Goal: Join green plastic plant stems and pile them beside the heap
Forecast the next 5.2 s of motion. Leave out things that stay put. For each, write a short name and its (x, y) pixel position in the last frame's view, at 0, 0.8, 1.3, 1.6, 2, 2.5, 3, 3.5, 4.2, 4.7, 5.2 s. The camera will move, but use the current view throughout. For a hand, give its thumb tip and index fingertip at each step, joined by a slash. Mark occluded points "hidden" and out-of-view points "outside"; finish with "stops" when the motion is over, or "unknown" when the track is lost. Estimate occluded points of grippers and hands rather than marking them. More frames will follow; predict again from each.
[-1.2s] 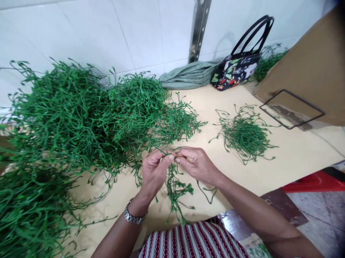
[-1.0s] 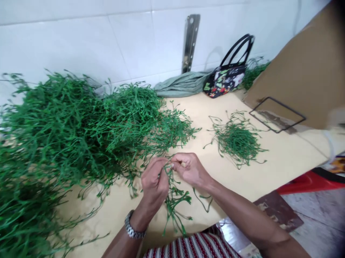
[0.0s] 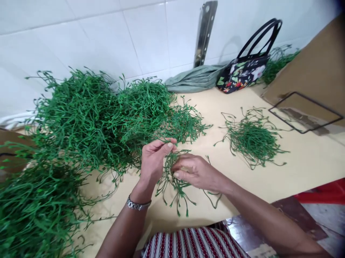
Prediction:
bunch of green plastic stems: (174, 172) (170, 164) (174, 174) (175, 174) (175, 184) (170, 179) (171, 185) (169, 180) (177, 182) (176, 189) (171, 196)
left hand: (174, 144)/(174, 141) (157, 147)/(151, 131) (173, 166)/(176, 165) (172, 170)/(175, 170) (177, 169)/(174, 172) (170, 167)/(163, 179) (177, 181)/(170, 190) (176, 171)/(180, 172) (179, 169)/(178, 173) (180, 179)/(183, 183) (172, 177)/(172, 182)
right hand: (173, 170)/(172, 172) (179, 165)/(179, 160) (182, 167)/(175, 159) (184, 165)/(176, 160) (181, 167)/(173, 165) (180, 165)/(173, 167) (182, 179)/(188, 189) (250, 132)/(247, 124) (179, 171)/(181, 170) (188, 184)/(189, 184) (175, 178)/(180, 175)

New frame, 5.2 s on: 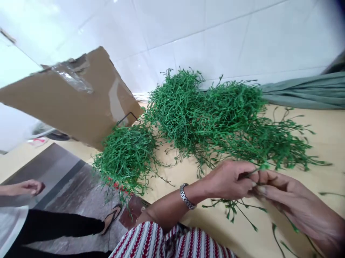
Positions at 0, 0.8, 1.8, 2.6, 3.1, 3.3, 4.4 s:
bunch of green plastic stems: (241, 199) (230, 185) (231, 186) (234, 185) (242, 183) (249, 187) (245, 188)
left hand: (251, 183)/(252, 188) (238, 172)/(239, 170) (242, 173)/(239, 171) (249, 176)/(248, 180) (253, 170)/(256, 176) (264, 173)/(270, 177) (258, 180)/(252, 182)
right hand: (254, 186)/(259, 189) (247, 175)/(244, 173) (245, 173)/(242, 175) (264, 180)/(255, 184) outside (257, 183)/(253, 180) (253, 183)/(249, 174)

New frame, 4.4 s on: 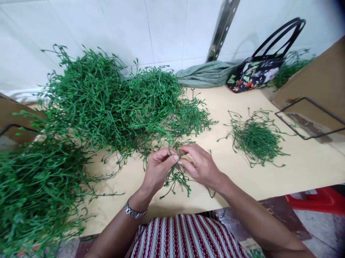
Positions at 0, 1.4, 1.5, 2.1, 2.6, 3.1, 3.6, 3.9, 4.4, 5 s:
bunch of green plastic stems: (175, 168) (172, 154) (172, 154) (178, 153) (177, 163) (177, 165) (175, 165) (175, 166) (178, 168) (180, 168)
thin green plastic stem strands: (212, 191) (212, 191) (212, 191) (242, 143) (230, 143) stops
left hand: (180, 156)/(178, 160) (172, 150)/(171, 150) (169, 149)/(167, 148) (179, 147)/(176, 148) (185, 152)/(181, 150) (181, 155)/(180, 154) (176, 160)/(168, 168) (182, 162)/(174, 172) (190, 163)/(186, 171) (190, 159)/(186, 165)
right hand: (179, 160)/(176, 154) (261, 129)/(256, 126) (244, 146)/(240, 136) (243, 142)/(237, 140) (179, 158)/(185, 159) (181, 157)/(181, 160) (181, 161)/(183, 169) (181, 167)/(185, 171) (185, 167)/(187, 168) (187, 163)/(188, 166)

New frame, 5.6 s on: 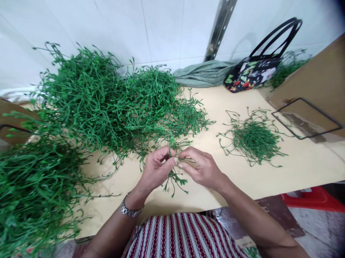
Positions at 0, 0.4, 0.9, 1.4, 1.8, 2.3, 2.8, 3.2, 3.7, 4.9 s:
left hand: (179, 158)/(177, 163) (177, 163)/(180, 162) (180, 161)/(176, 170) (181, 162)/(175, 171) (182, 159)/(178, 169) (174, 152)/(173, 157) (177, 157)/(177, 156) (178, 161)/(184, 157) (177, 163)/(180, 164) (174, 161)/(173, 163)
right hand: (180, 163)/(180, 162) (180, 164)/(181, 163) (179, 165)/(181, 167) (185, 167)/(189, 170) (186, 166)/(193, 169) (227, 136)/(224, 138) (230, 134)/(230, 136) (177, 164)/(185, 166) (182, 165)/(179, 162) (182, 163)/(178, 166)

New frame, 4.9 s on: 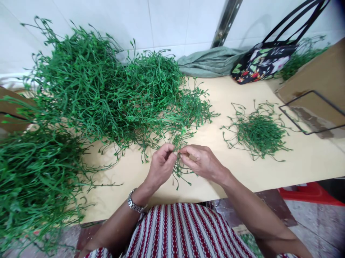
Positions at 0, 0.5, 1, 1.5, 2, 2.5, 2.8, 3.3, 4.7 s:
bunch of green plastic stems: (178, 159) (177, 163) (174, 162) (175, 161) (179, 156) (174, 154) (174, 161) (177, 163) (185, 165)
left hand: (177, 153)/(175, 155) (185, 157)/(179, 156) (184, 156)/(172, 161) (179, 159)/(169, 163) (184, 151)/(178, 158) (179, 151)/(176, 150) (183, 153)/(180, 152) (180, 152)/(178, 156) (189, 161)/(190, 170)
right hand: (185, 155)/(181, 158) (183, 157)/(183, 162) (185, 158)/(184, 165) (186, 161)/(188, 169) (192, 151)/(189, 156) (247, 128)/(244, 120) (177, 158)/(178, 162) (177, 161)/(184, 169) (184, 146)/(182, 146)

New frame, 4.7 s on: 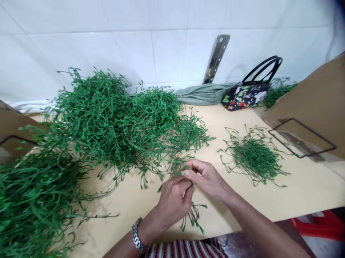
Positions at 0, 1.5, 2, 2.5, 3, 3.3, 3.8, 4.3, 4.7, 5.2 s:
bunch of green plastic stems: (186, 192) (208, 184) (204, 178) (204, 182) (201, 186) (196, 188) (194, 177) (198, 176) (198, 181) (191, 176)
left hand: (190, 187)/(192, 197) (210, 179)/(214, 183) (202, 174)/(207, 179) (206, 179)/(201, 186) (205, 182)/(194, 189) (199, 184)/(187, 188) (201, 173)/(197, 173) (204, 176)/(199, 171) (203, 178)/(199, 176) (193, 168)/(190, 168)
right hand: (185, 172)/(183, 171) (241, 147)/(233, 135) (213, 178)/(212, 178) (214, 180)/(208, 179) (211, 183)/(204, 181) (206, 186)/(204, 192) (251, 155)/(244, 149) (202, 176)/(198, 172) (204, 178)/(202, 179) (239, 158)/(236, 159)

